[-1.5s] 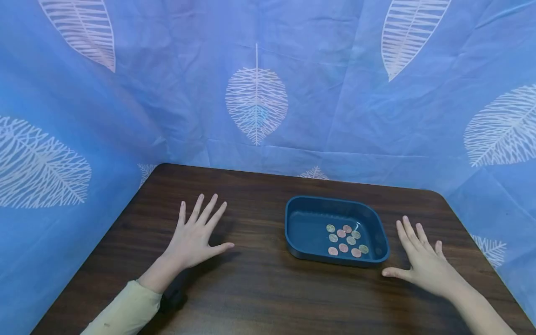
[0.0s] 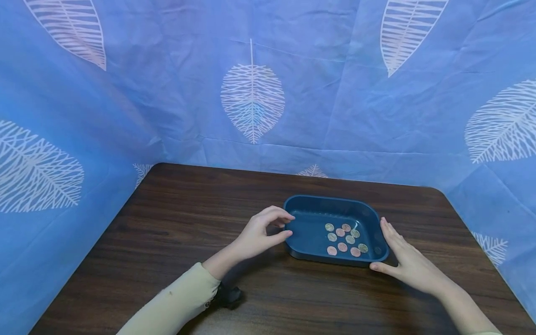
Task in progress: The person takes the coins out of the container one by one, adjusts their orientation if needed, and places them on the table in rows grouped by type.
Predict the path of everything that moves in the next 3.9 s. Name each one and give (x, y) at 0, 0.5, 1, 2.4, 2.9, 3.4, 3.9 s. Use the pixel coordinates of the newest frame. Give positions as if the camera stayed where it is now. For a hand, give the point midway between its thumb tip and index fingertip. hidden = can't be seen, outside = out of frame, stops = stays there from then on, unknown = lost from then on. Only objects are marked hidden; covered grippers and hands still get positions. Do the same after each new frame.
left hand: (300, 228) (329, 232) (346, 237) (341, 251) (340, 253) (339, 253) (346, 244)

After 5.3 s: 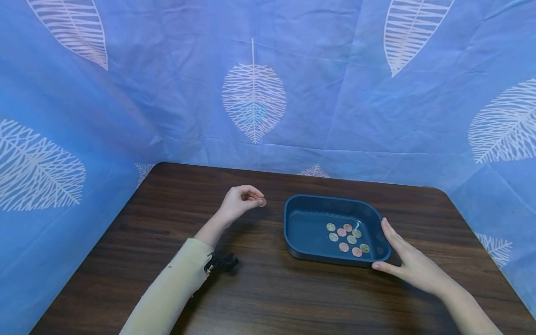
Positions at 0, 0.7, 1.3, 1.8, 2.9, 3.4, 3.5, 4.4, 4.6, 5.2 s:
copper coin: (262, 203) (225, 209) stops
left hand: (269, 199) (233, 205) (228, 207) (229, 207) (293, 198) (326, 209) (332, 212) (348, 226) (347, 229) (344, 237)

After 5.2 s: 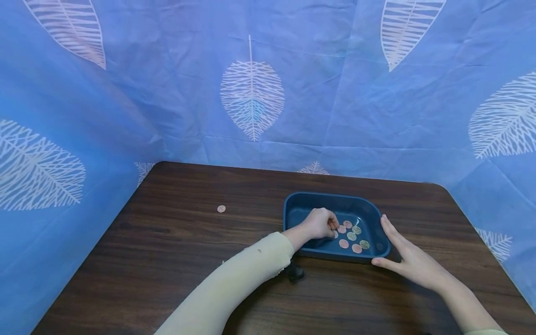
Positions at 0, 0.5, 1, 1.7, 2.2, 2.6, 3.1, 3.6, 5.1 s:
brass coin: (335, 234) (335, 236) (335, 237) (338, 239) (342, 234) (346, 228) (318, 214) (263, 211) (217, 225)
left hand: (344, 234) (344, 236) (344, 238) (345, 239) (349, 234) (352, 227) (326, 212) (271, 207) (226, 221)

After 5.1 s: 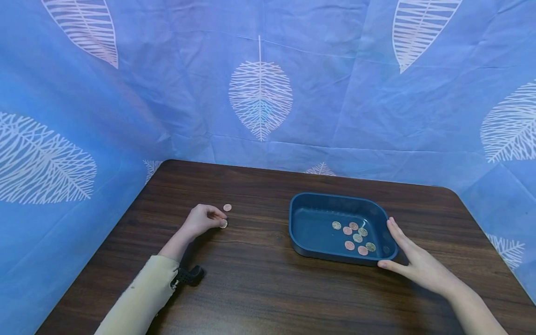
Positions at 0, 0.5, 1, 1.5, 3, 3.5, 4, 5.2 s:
left hand: (232, 220) (232, 221) (233, 221) (257, 209) (360, 212) (352, 217) (348, 223) (348, 227)

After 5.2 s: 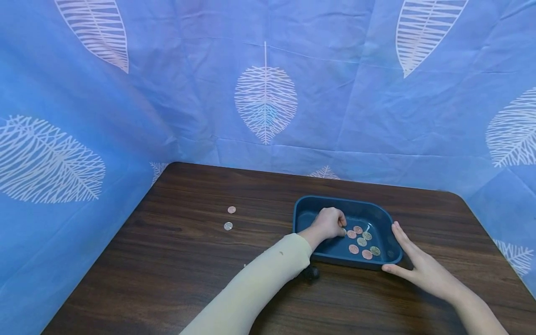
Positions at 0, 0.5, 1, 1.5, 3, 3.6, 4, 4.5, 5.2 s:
brass coin: (343, 232) (343, 236) (343, 235) (350, 231) (263, 212) (241, 222) (241, 226) stops
left hand: (352, 231) (353, 235) (353, 235) (359, 230) (271, 208) (249, 218) (249, 223) (251, 224) (255, 215)

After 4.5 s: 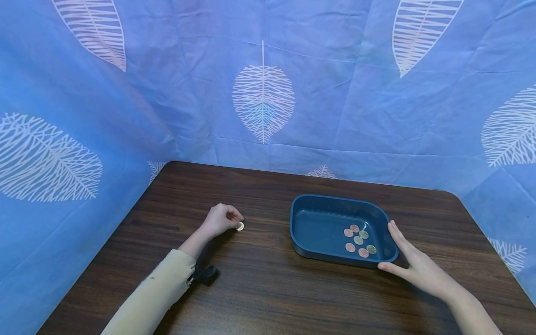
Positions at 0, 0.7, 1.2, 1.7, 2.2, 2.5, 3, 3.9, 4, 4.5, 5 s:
copper coin: (350, 248) (350, 248) (350, 248) (350, 248) (350, 248) (350, 248) (350, 248) (351, 247) (351, 247) (356, 245) (360, 236)
left hand: (248, 223) (253, 214) (280, 208) (325, 219) (363, 229) (368, 234) (362, 243) (361, 248) (361, 247) (364, 244) (369, 234)

